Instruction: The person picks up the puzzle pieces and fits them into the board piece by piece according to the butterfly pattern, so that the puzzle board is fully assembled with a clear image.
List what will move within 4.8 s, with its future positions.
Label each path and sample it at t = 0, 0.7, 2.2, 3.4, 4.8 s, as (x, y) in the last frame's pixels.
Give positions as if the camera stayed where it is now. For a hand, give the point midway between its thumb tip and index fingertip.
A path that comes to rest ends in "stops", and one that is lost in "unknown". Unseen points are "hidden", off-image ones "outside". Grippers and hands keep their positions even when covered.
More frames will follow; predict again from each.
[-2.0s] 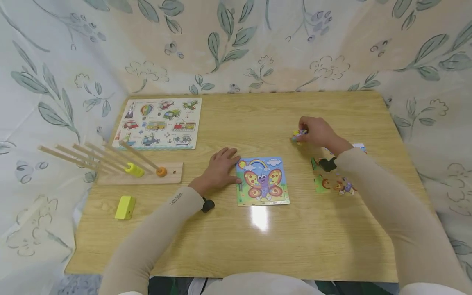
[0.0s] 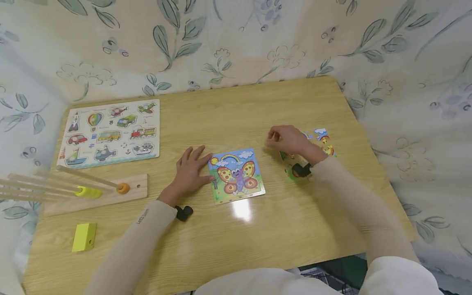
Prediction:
yellow wing and grass puzzle piece: (285, 155) (261, 149) (220, 174) stops
rainbow puzzle piece: (307, 136) (307, 136) (307, 136) (231, 166) (225, 158)
right hand: (268, 142) (267, 151) (240, 158) (232, 166) (229, 151)

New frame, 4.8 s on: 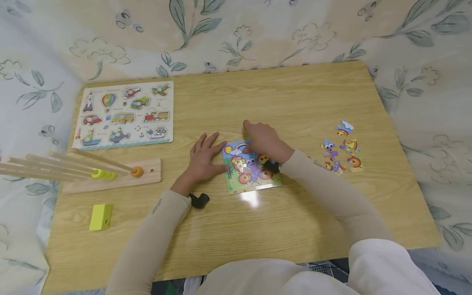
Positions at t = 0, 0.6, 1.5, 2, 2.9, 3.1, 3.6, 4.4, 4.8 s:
cloud corner puzzle piece: (344, 129) (345, 126) (271, 142) (263, 146) (259, 144) (259, 144) (263, 145) stops
butterfly face puzzle piece: (329, 147) (329, 147) (329, 147) (329, 147) (329, 147) (329, 147) (325, 144) (319, 139) (255, 159)
right hand: (245, 141) (347, 119) (280, 140) (265, 141) (258, 141) (258, 141) (289, 130) (317, 139) (258, 152)

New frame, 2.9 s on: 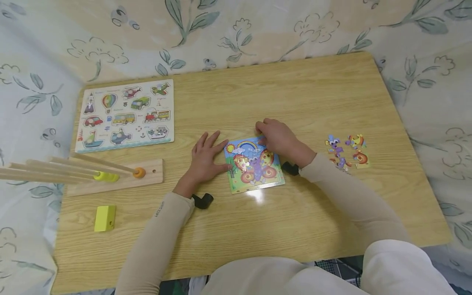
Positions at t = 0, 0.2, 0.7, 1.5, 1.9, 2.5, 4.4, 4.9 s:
butterfly face puzzle piece: (334, 144) (334, 144) (330, 140) (324, 135) (258, 158) (252, 158) (256, 161) (256, 161)
yellow spotted wing puzzle piece: (355, 141) (355, 141) (355, 141) (355, 141) (355, 141) (355, 141) (356, 140) (347, 137)
right hand: (261, 139) (260, 139) (292, 126) (321, 135) (260, 150) (254, 156) (357, 137) (353, 139)

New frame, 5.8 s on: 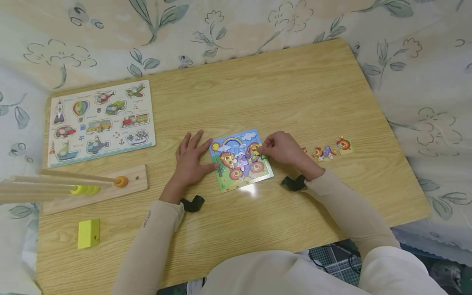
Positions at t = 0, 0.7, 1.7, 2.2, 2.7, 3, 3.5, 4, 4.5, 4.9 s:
green corner puzzle piece: (304, 151) (304, 151) (304, 151) (299, 149) (287, 152) (236, 176) (229, 179) stops
purple butterfly body puzzle piece: (324, 152) (324, 152) (324, 152) (324, 152) (324, 152) (324, 152) (324, 152) (324, 152) (324, 153) (289, 155)
right hand: (263, 152) (260, 151) (261, 153) (298, 151) (288, 152) (239, 171) (232, 176) (242, 169) (327, 153) (294, 152)

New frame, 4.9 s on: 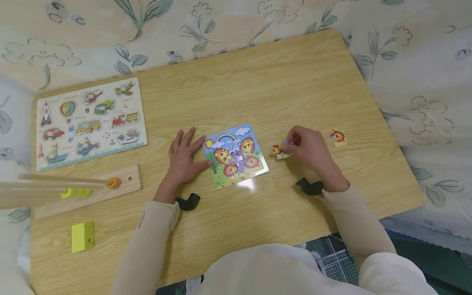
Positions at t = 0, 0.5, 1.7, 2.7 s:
purple butterfly body puzzle piece: (282, 150) (235, 169) (240, 168) (240, 168)
right hand: (286, 147) (241, 164) (340, 132) unknown

